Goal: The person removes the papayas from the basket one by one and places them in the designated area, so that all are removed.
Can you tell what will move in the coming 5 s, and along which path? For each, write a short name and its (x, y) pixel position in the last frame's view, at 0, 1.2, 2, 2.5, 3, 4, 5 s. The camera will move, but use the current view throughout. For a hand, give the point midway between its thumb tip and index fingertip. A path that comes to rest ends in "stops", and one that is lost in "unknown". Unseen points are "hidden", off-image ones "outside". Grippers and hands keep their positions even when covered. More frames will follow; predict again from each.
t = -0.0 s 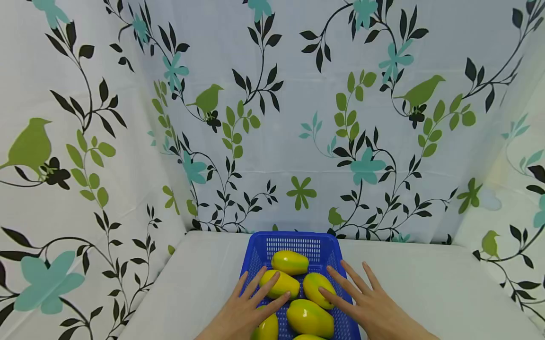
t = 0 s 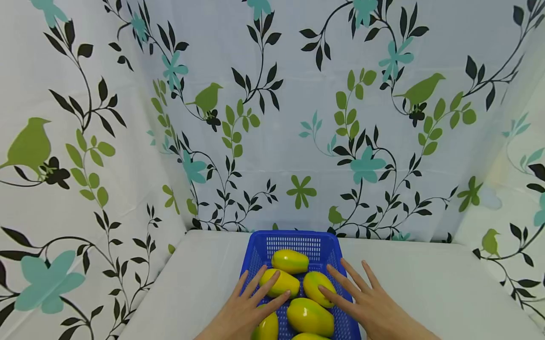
yellow-green papaya: (319, 289) (319, 289) (319, 289) (319, 289) (319, 289) (306, 292) (307, 281)

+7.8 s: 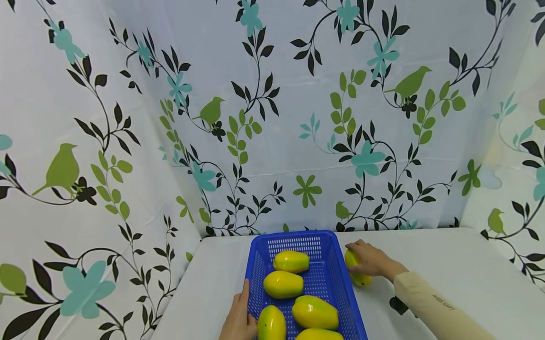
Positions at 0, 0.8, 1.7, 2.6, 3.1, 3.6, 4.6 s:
yellow-green papaya: (315, 314) (315, 314) (315, 314) (315, 314) (314, 312) (315, 313) (311, 302)
right hand: (342, 258) (339, 250) (325, 246) (300, 281) (294, 306) (294, 310) (294, 298)

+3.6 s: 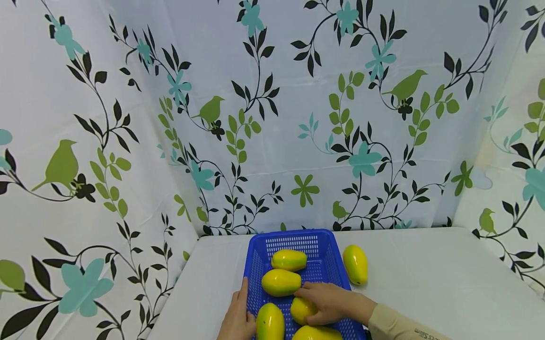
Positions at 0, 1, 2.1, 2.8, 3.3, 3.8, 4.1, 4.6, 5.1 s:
yellow-green papaya: (313, 311) (309, 300) (339, 262) (361, 265) (369, 289) (370, 303) (370, 303) (370, 305) (371, 309)
right hand: (293, 307) (293, 295) (325, 256) (346, 261) (350, 282) (346, 294) (345, 294) (345, 290) (343, 284)

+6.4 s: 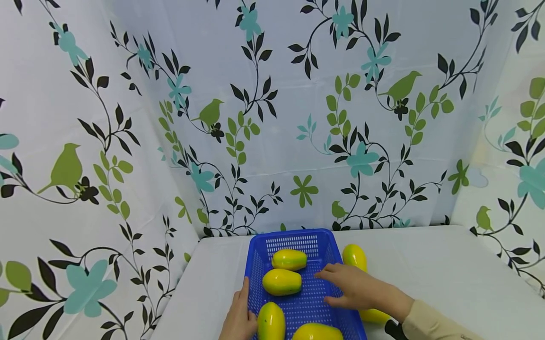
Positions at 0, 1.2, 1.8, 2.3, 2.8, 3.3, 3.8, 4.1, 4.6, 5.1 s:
yellow-green papaya: (318, 334) (318, 334) (315, 334) (314, 334) (315, 326) (318, 312) (323, 297) (326, 281) (336, 265) (349, 261)
right hand: (313, 288) (295, 328) (294, 338) (294, 337) (295, 325) (299, 308) (306, 292) (311, 276) (322, 261) (335, 257)

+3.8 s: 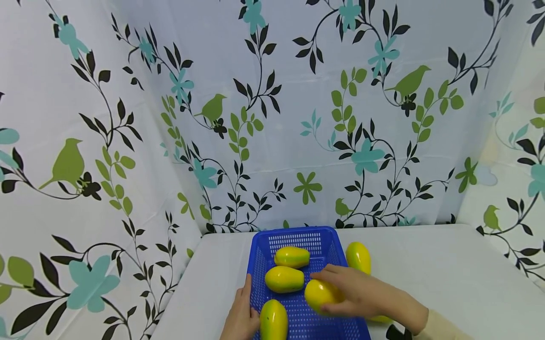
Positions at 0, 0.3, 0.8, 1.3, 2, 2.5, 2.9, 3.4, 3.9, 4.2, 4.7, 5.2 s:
yellow-green papaya: (326, 297) (330, 281) (340, 264) (353, 260) (371, 283) (378, 297) (382, 307) (384, 315) (386, 319) (388, 323) (390, 329) (391, 327)
right hand: (310, 291) (315, 276) (326, 260) (339, 256) (356, 279) (362, 290) (363, 301) (364, 315) (365, 317) (366, 320) (366, 329) (369, 318)

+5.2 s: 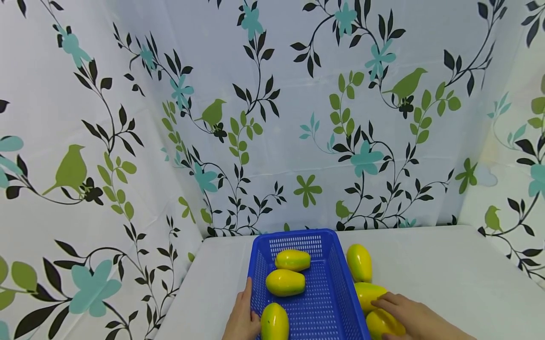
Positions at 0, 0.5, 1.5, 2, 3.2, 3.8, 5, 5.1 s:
right hand: (370, 320) (366, 302) (319, 284) (283, 289) (255, 326) (258, 331) (262, 326) (263, 324)

